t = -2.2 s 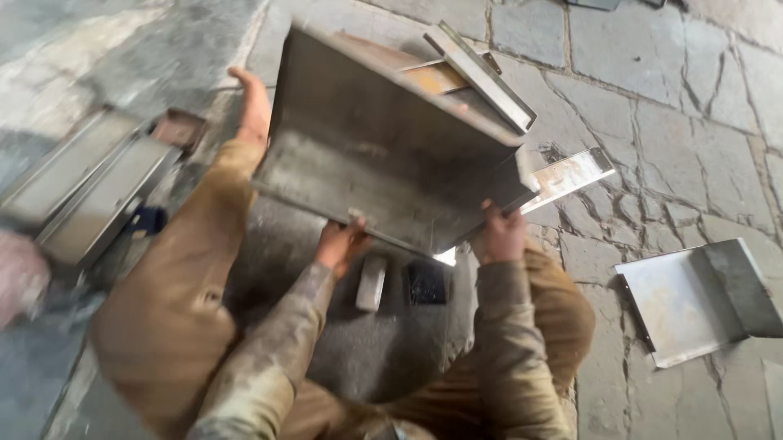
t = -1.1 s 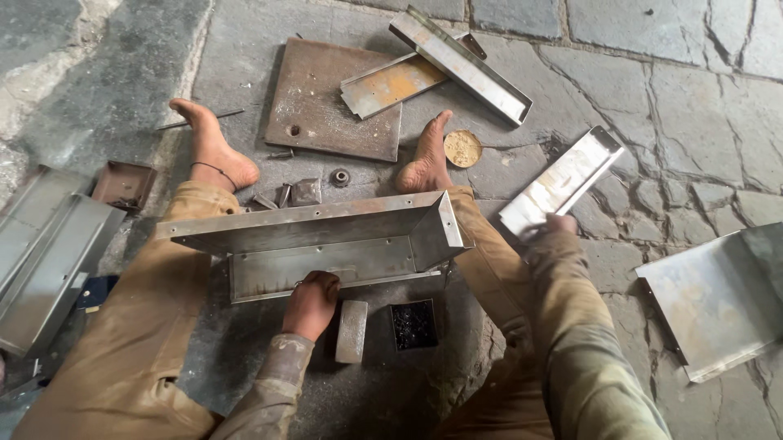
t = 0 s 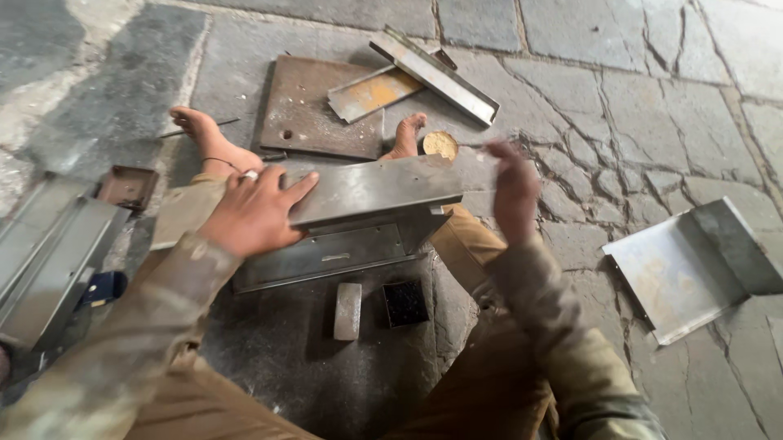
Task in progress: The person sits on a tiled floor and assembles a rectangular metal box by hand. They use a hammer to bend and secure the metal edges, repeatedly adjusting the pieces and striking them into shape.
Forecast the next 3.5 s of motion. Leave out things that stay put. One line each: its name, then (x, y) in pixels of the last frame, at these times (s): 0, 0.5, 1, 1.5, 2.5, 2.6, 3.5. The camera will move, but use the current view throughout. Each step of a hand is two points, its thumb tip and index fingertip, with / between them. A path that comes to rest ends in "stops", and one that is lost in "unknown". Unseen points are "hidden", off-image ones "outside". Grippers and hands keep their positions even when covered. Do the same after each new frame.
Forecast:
long shiny metal panel with holes: (330, 198) (316, 218) (335, 206) (335, 206) (351, 202) stops
left hand: (303, 243)/(317, 176) (317, 266)/(325, 187) (19, 243)/(16, 235) (155, 172)/(177, 162) (204, 195)/(227, 199) stops
right hand: (503, 160)/(492, 146) (453, 153)/(454, 163) (481, 216)/(477, 214) (417, 290)/(422, 289) (278, 213)/(260, 207) (283, 203)/(256, 198) (272, 205)/(245, 203)

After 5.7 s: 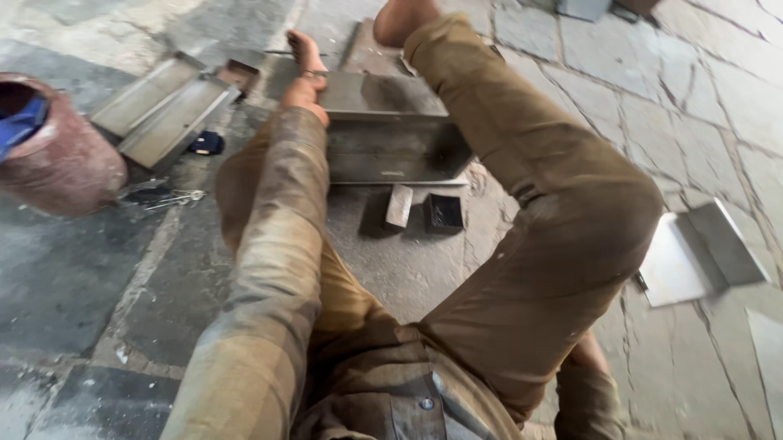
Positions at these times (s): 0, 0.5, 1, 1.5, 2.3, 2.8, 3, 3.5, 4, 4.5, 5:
long shiny metal panel with holes: (398, 95) (387, 97) (385, 95) (381, 96) (388, 93) stops
wooden-handled ball-peen hammer: hidden hidden hidden (416, 11) (328, 52) (330, 50) (330, 48) (407, 74) (388, 111) (399, 124) (425, 99)
left hand: (325, 62)/(322, 57) (323, 83)/(328, 83) (316, 80)/(327, 85) (316, 85)/(314, 80) (412, 207)/(401, 200) (316, 139)/(344, 128) (312, 114)/(335, 102) (315, 110)/(329, 98) (320, 111)/(332, 102) (324, 110)/(336, 100) (327, 113)/(337, 103)

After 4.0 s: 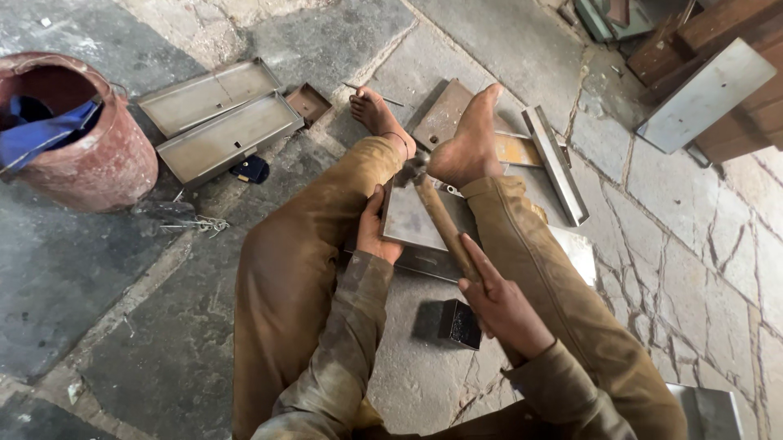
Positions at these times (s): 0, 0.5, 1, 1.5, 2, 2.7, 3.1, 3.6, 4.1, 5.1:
long shiny metal panel with holes: (462, 232) (462, 232) (462, 232) (462, 232) (462, 232) (462, 232) (462, 232) (462, 232) (462, 232) (489, 237)
wooden-handled ball-peen hammer: (453, 238) (456, 246) (494, 233) (583, 236) (692, 272) (453, 244) (673, 319) (594, 249) outside hidden
small rectangular steel block: hidden hidden hidden hidden hidden hidden hidden (401, 263) (393, 324) (393, 324)
left hand: (377, 188)/(394, 183) (382, 185)/(398, 180) (384, 187)/(398, 181) (383, 188)/(398, 179) (383, 189)/(398, 181) (380, 188)/(396, 181) (382, 188)/(398, 181) (407, 248)/(395, 232) (431, 177)/(422, 167) (395, 208)/(458, 200)
right hand: (462, 285)/(467, 236) (471, 292)/(491, 246) (510, 286)/(513, 262) (560, 283)/(560, 262) (635, 277)/(644, 249) (477, 272)/(478, 243) (563, 269)/(596, 229) (555, 324)/(599, 278) outside (550, 402)/(560, 383)

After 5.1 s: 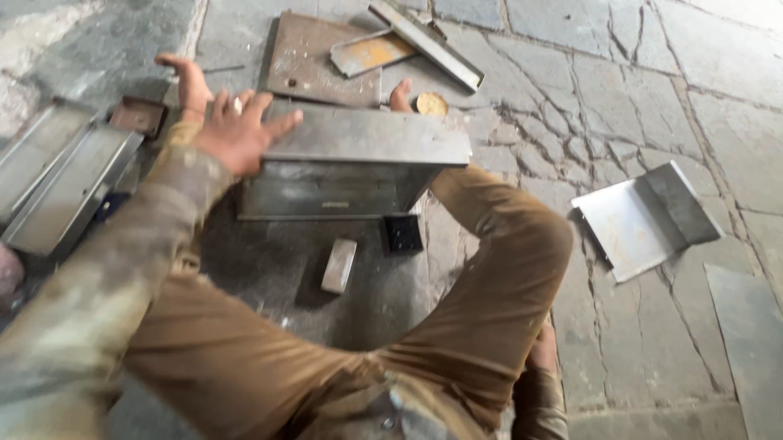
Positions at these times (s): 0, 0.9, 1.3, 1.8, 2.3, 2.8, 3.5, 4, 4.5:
left hand: (258, 159)/(309, 118) (399, 248)/(401, 246) (372, 174)/(384, 171) (373, 159)/(399, 155) (384, 165)/(402, 169) (385, 162)/(406, 166) (381, 156)/(404, 161) (342, 248)/(329, 234) (343, 235)/(339, 223)
right hand: (490, 247)/(493, 228) (432, 187)/(436, 153) (431, 185)/(436, 152) (432, 185)/(436, 153) (433, 183)/(438, 151) (434, 183)/(438, 152) (431, 175)/(428, 137) (425, 165)/(423, 128) (426, 163)/(421, 124)

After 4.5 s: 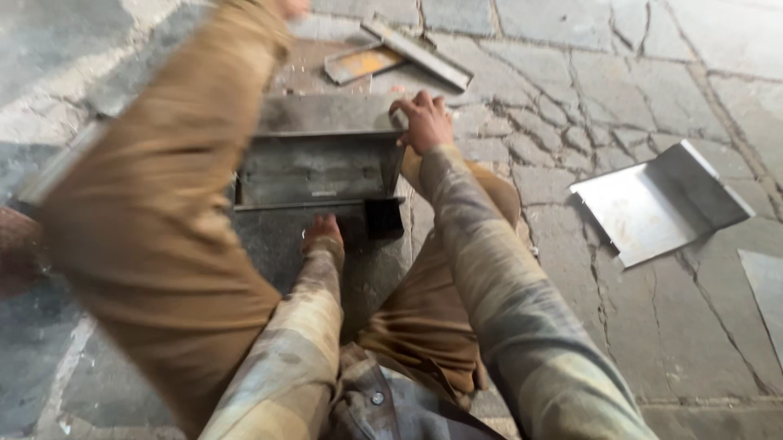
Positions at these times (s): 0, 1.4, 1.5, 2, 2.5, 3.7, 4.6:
long shiny metal panel with holes: (318, 115) (337, 117) stops
wooden-handled ball-peen hammer: hidden hidden hidden (570, 267) (461, 151) (641, 107) (746, 93)
left hand: (335, 226)/(333, 215) outside outside outside outside unknown
right hand: (399, 145)/(390, 107) (500, 213)/(505, 198) (510, 265)/(524, 251) (551, 314)/(568, 304) (474, 200)/(481, 150) (604, 160)/(616, 143) (638, 160)/(670, 124)

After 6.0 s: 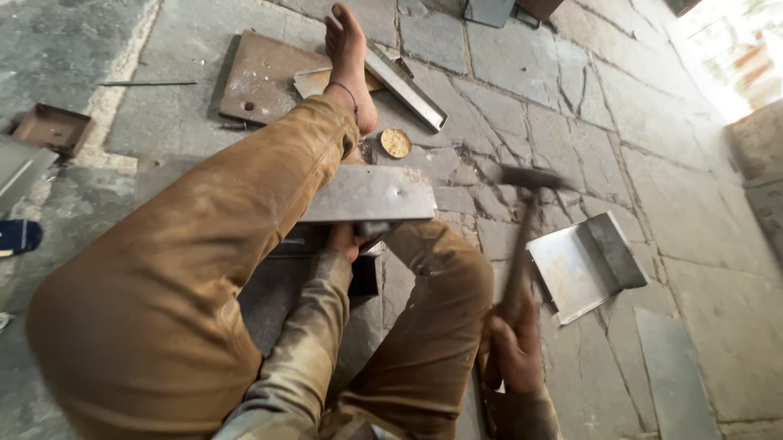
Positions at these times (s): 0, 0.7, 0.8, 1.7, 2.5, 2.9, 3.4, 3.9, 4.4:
wooden-handled ball-peen hammer: (517, 263) (525, 395) (529, 383) (518, 373) (538, 340) (516, 283) (444, 215) (391, 129) (380, 127)
left hand: outside (359, 118)/(354, 111) (369, 99)/(362, 88) (329, 2)/(318, 13) (327, 1)/(317, 17) (326, 4)/(318, 20) (324, 1)/(318, 16) (332, 4)/(320, 15) outside
right hand: (497, 320)/(522, 281) (492, 367)/(494, 367) (491, 363)/(490, 360) (481, 354)/(482, 351) (502, 343)/(505, 338) (499, 292)/(509, 273) (429, 222)/(461, 178) (372, 167)/(374, 159) (367, 159)/(366, 152)

